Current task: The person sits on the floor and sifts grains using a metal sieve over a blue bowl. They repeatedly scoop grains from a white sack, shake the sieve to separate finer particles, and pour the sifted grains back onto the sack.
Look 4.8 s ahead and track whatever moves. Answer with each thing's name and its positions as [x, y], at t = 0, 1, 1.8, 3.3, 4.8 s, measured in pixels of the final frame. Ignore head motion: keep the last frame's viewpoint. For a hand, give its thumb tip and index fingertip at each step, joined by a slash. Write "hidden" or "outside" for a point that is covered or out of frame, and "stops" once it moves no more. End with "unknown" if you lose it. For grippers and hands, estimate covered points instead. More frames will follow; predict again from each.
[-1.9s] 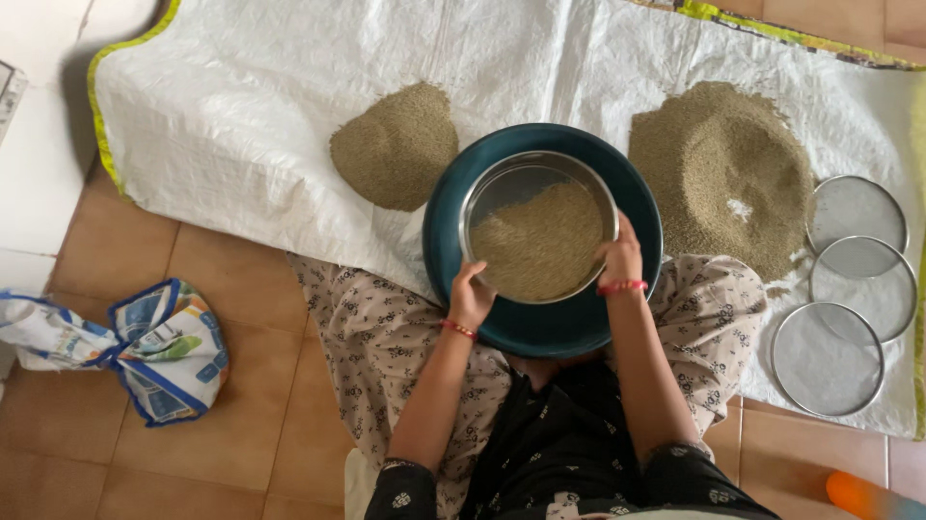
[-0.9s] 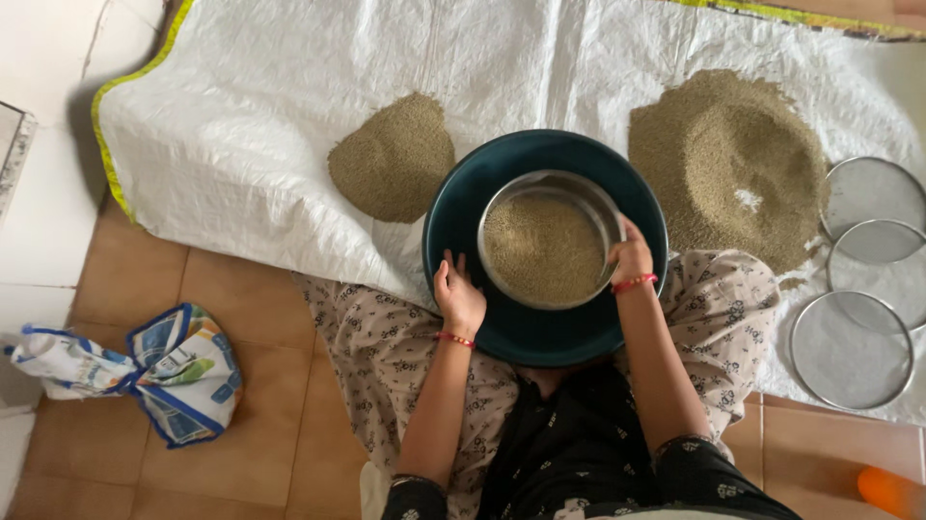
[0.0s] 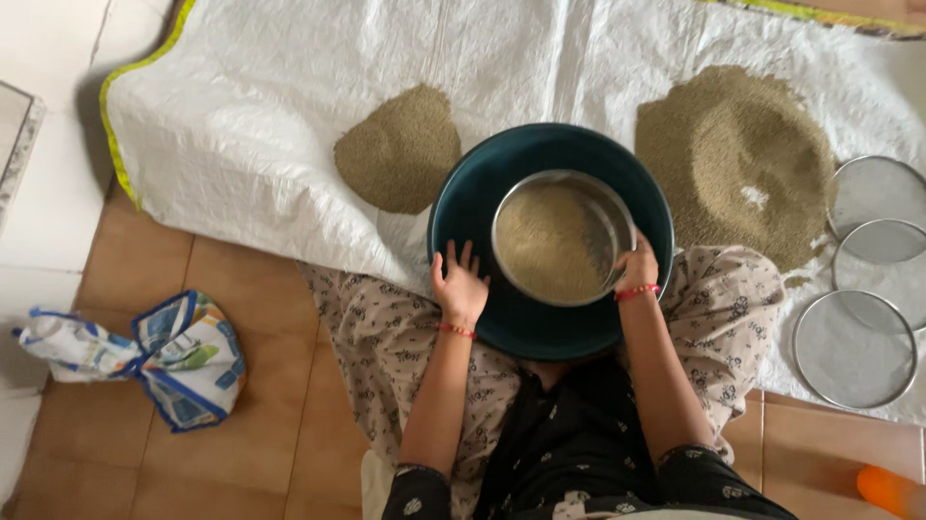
round metal sieve: [563, 238] [550, 257] [558, 233] [437, 150] [378, 102]
left hand: [435, 256]/[453, 237] [431, 250]/[458, 229] [485, 267]/[500, 245] [426, 230]/[391, 189] [389, 171]/[369, 131]
right hand: [617, 260]/[624, 224] [616, 258]/[623, 223] [614, 253]/[620, 214] [623, 240]/[626, 220] [630, 236]/[635, 216]

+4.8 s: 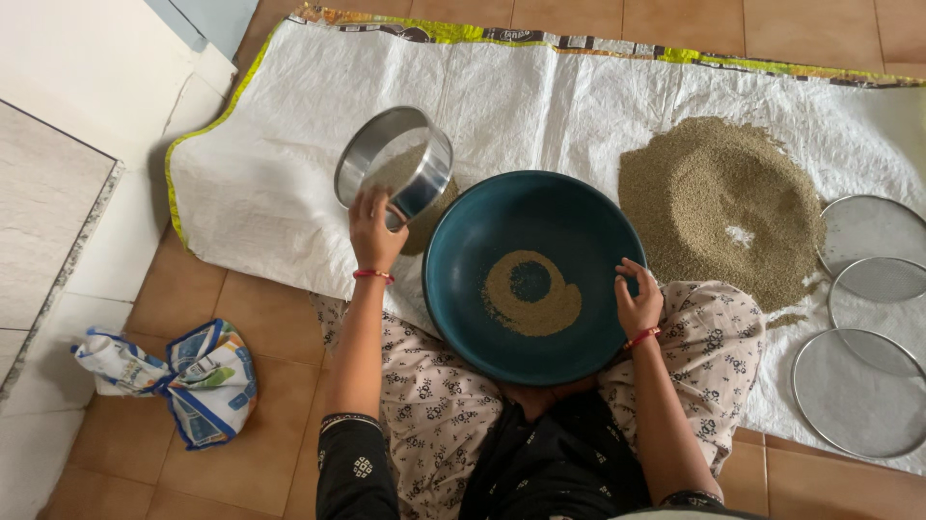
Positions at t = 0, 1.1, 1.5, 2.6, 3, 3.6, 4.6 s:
round metal sieve: [394, 166] [395, 163] [432, 158] [531, 278] [531, 278] [531, 278] [521, 287]
left hand: [403, 222]/[385, 188] [405, 225]/[384, 193] [428, 229]/[378, 203] [444, 366]/[433, 363] [415, 416]/[410, 421] [434, 361]/[432, 357] [477, 308]/[460, 299]
right hand: [622, 277]/[627, 259] [620, 277]/[625, 259] [620, 274]/[625, 256] [617, 278]/[622, 259] [617, 280]/[621, 262] [616, 280]/[621, 262] [688, 248]/[690, 234]

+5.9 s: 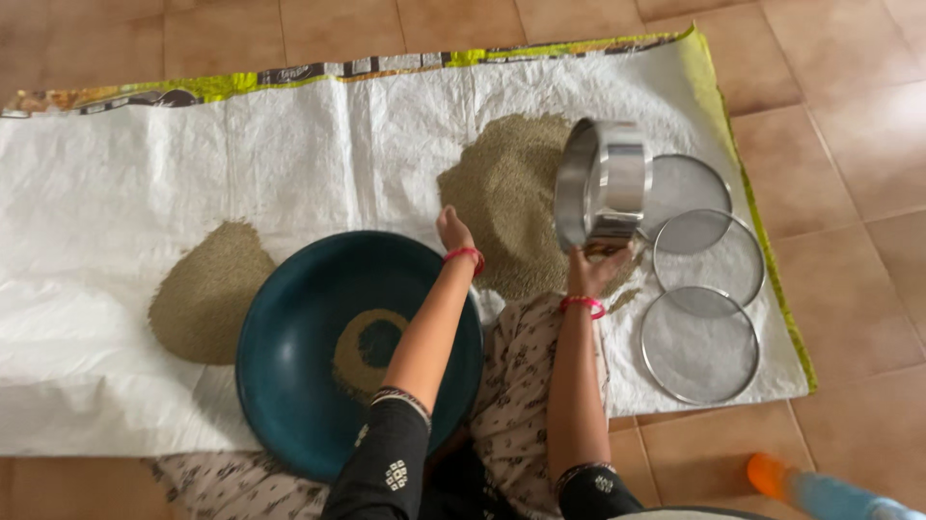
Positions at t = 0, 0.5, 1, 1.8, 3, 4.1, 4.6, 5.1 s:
round metal sieve: [600, 185] [571, 183] [593, 208] [497, 224] [337, 374] [349, 359] [369, 334] [379, 289]
left hand: [446, 196]/[445, 194] [502, 182]/[494, 177] [523, 194]/[512, 167] [447, 433]/[432, 407] [195, 402]/[212, 375] [192, 399]/[224, 370] [202, 400]/[227, 374] [204, 395]/[231, 373]
right hand: [573, 248]/[630, 236] [550, 232]/[595, 222] [580, 243]/[594, 247] [518, 303]/[511, 298] [366, 420]/[366, 409] [374, 421]/[393, 394] [380, 405]/[399, 383] [394, 363]/[401, 339]

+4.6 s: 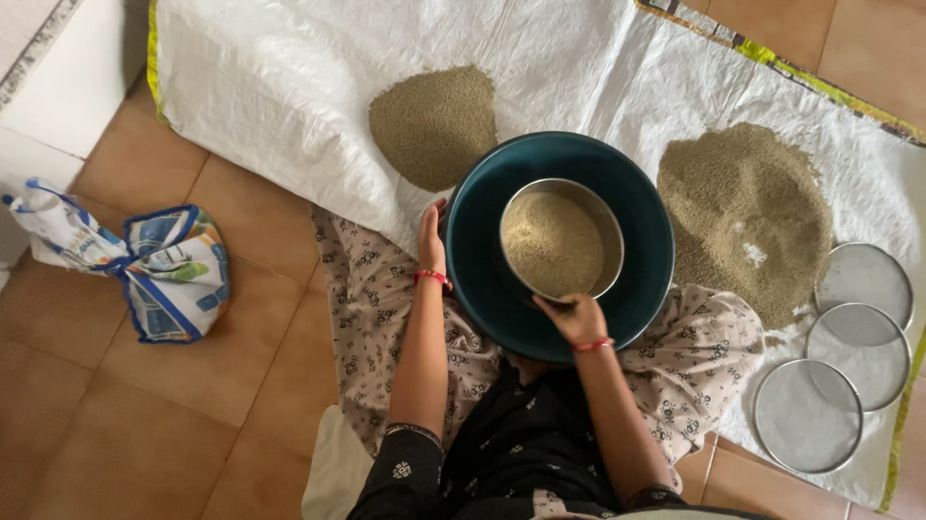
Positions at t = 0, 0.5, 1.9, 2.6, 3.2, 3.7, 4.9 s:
round metal sieve: [561, 241] [635, 209] [887, 201] [601, 226] [580, 236] [540, 250] [534, 254]
right hand: [564, 300]/[568, 294] [649, 274]/[637, 259] [825, 257]/[921, 264] [611, 288]/[599, 276] [576, 296]/[565, 291] [563, 302]/[564, 285] [560, 307]/[560, 288]

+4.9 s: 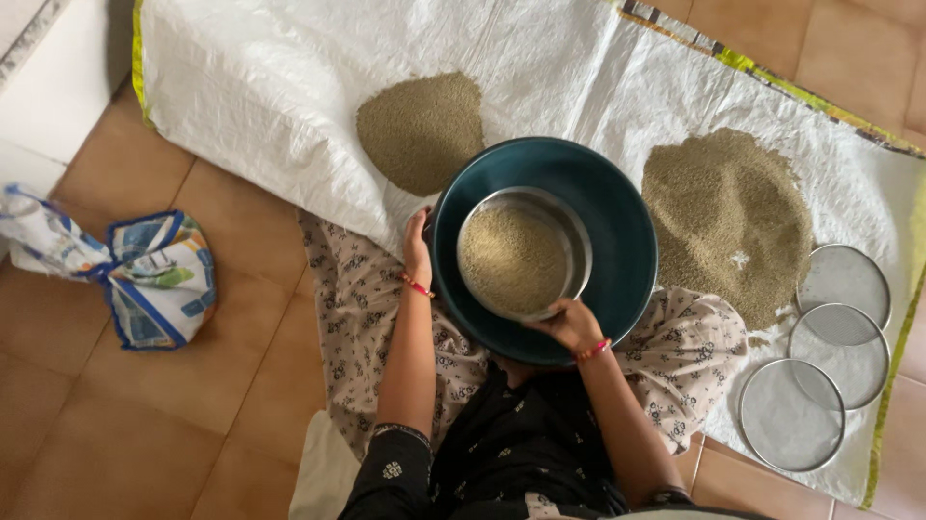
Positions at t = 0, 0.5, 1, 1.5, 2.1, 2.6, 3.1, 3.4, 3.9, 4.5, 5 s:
round metal sieve: [524, 254] [515, 258] [533, 245] [522, 257] [520, 261] [523, 258] [536, 250] [532, 250] [522, 268] [573, 251] [567, 251]
left hand: [417, 213]/[430, 207] [418, 211]/[432, 206] [421, 212]/[434, 206] [419, 213]/[434, 208] [419, 211]/[435, 205] [422, 212]/[438, 207] [424, 213]/[438, 207] [423, 214]/[438, 208] [435, 212]/[437, 205] [487, 234]/[518, 233] [476, 237]/[513, 233]
right hand: [548, 306]/[549, 288] [543, 309]/[538, 293] [543, 307]/[546, 293] [548, 307]/[545, 288] [553, 306]/[555, 287] [549, 311]/[543, 295] [554, 308]/[554, 288] [555, 305]/[554, 287] [558, 314]/[561, 289] [587, 313]/[571, 298] [590, 311]/[596, 277]

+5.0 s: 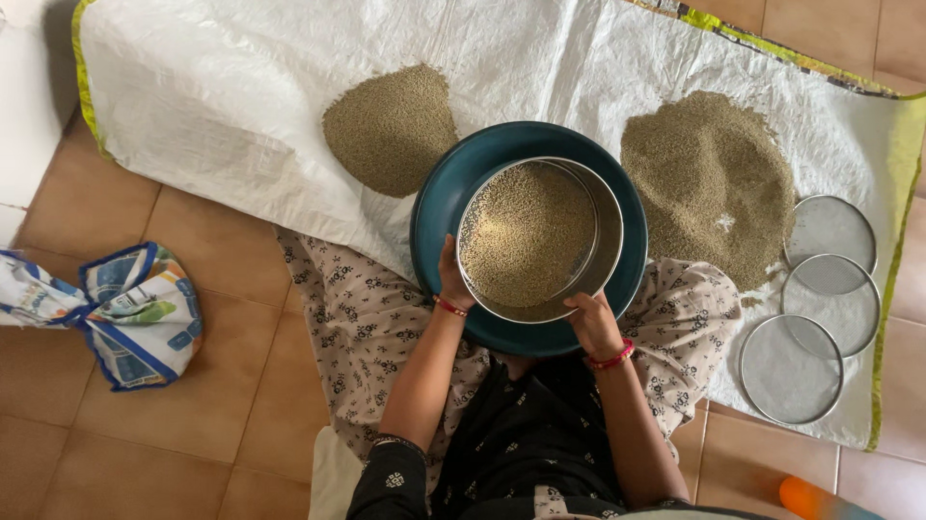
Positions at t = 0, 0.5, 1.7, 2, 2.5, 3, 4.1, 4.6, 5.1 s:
round metal sieve: [540, 240] [537, 240] [536, 243] [567, 221] [638, 197] [650, 185] [642, 189] [644, 190] [566, 228]
left hand: [446, 236]/[483, 227] [443, 239]/[478, 228] [443, 240]/[477, 229] [443, 234]/[479, 214] [415, 235]/[424, 210] [413, 235]/[425, 212] [415, 233]/[429, 213] [413, 233]/[428, 213] [503, 259]/[496, 226]
right hand: [569, 299]/[572, 262] [570, 299]/[573, 261] [571, 298]/[575, 260] [593, 276]/[585, 252] [649, 265]/[640, 236] [664, 259]/[646, 244] [658, 261]/[641, 249] [659, 260]/[642, 246] [604, 280]/[616, 241]

